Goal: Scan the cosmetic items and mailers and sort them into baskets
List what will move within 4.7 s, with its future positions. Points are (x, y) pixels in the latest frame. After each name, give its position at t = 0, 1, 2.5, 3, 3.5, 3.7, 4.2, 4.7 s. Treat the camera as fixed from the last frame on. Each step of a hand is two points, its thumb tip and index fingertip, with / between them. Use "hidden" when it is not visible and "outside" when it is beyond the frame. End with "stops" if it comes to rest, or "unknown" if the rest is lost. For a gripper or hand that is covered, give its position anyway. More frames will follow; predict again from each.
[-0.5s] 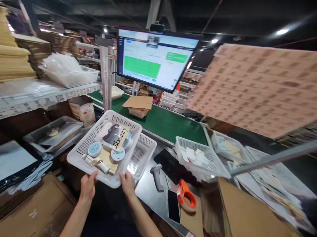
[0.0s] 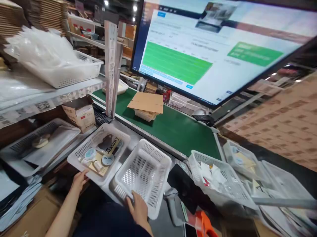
large white perforated basket: (99, 153) (102, 147) stops
white perforated basket: (143, 176) (141, 163) stops
black item in clear Sbeauty pouch: (109, 144) (141, 166) stops
gray barcode scanner: (173, 204) (173, 204) (173, 204) (173, 204) (173, 204) (173, 204) (173, 204) (168, 193)
small tan cardboard package: hidden (107, 136) (107, 136) (115, 140) (118, 143) stops
flat tan mailer: (98, 163) (103, 156) stops
left hand: (88, 170)/(85, 169) (139, 175)/(144, 166) (110, 142)/(109, 139) (106, 132)/(109, 134) (113, 145)/(113, 145) (107, 145)/(107, 145) (117, 139)/(116, 139) (139, 148)/(137, 148)
right hand: (129, 197)/(130, 190) (131, 187)/(130, 183) (141, 192)/(139, 189) (141, 191)/(138, 189) (141, 190)/(138, 189) (142, 189)/(139, 187) (142, 190)/(139, 188) (166, 193)/(174, 191)

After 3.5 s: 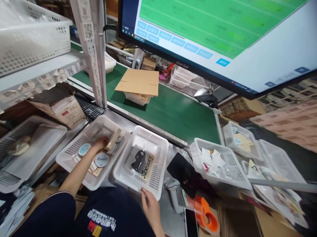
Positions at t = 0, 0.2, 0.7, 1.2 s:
gray barcode scanner: (174, 194) (174, 194) (174, 194) (170, 184)
left hand: (109, 141)/(109, 141) (102, 141)/(102, 141) (112, 136)/(112, 135) (138, 146)/(136, 146)
right hand: (143, 193)/(140, 188) (144, 190)/(140, 186) (144, 191)/(140, 186) (168, 185)/(176, 182)

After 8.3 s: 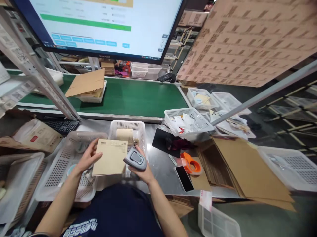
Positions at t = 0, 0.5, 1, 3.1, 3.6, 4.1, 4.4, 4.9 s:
gray barcode scanner: (135, 160) (146, 155) (153, 154) hidden hidden hidden (144, 163) (122, 150)
flat tan mailer: (110, 157) (126, 167) (130, 160) hidden hidden (121, 151) stops
small blue-lidded jar: hidden (97, 144) (97, 144) (97, 144) (97, 144) (96, 145) (96, 145) (107, 134)
left hand: (102, 151)/(100, 137) (122, 155)/(123, 149) (116, 143)/(121, 135) unknown
right hand: (128, 166)/(132, 149) (138, 162)/(139, 155) (144, 159)/(147, 154) unknown

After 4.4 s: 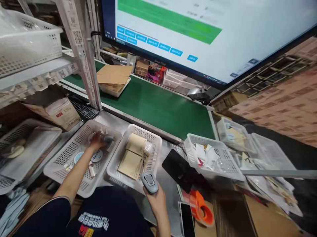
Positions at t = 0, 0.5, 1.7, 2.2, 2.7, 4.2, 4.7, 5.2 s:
gray barcode scanner: (150, 184) (133, 161) (132, 168) (150, 185) (140, 181) (133, 170) (131, 168) (133, 180)
small blue-lidded jar: (107, 141) (123, 137) (148, 151) stops
round blue Sbeauty tin: (97, 155) (97, 155) (110, 142) (145, 170) (142, 171) stops
small blue-lidded jar: hidden hidden hidden hidden (106, 150) (142, 140) stops
round blue-labelled tin: (92, 137) (92, 137) (92, 137) (92, 137) (92, 137) (102, 136) (126, 152) (130, 163)
left hand: (105, 141)/(102, 133) (121, 135)/(118, 133) (104, 138)/(109, 140) (137, 156)/(138, 159) (108, 148)/(105, 148) (102, 133)/(101, 133) (126, 145)/(128, 149) (110, 152)/(114, 144)
right hand: (144, 185)/(148, 177) (133, 169)/(137, 154) (129, 175)/(134, 160) (146, 188)/(150, 178) (136, 187)/(141, 174) (130, 177)/(135, 162) (129, 176)/(133, 160) (129, 185)/(133, 173)

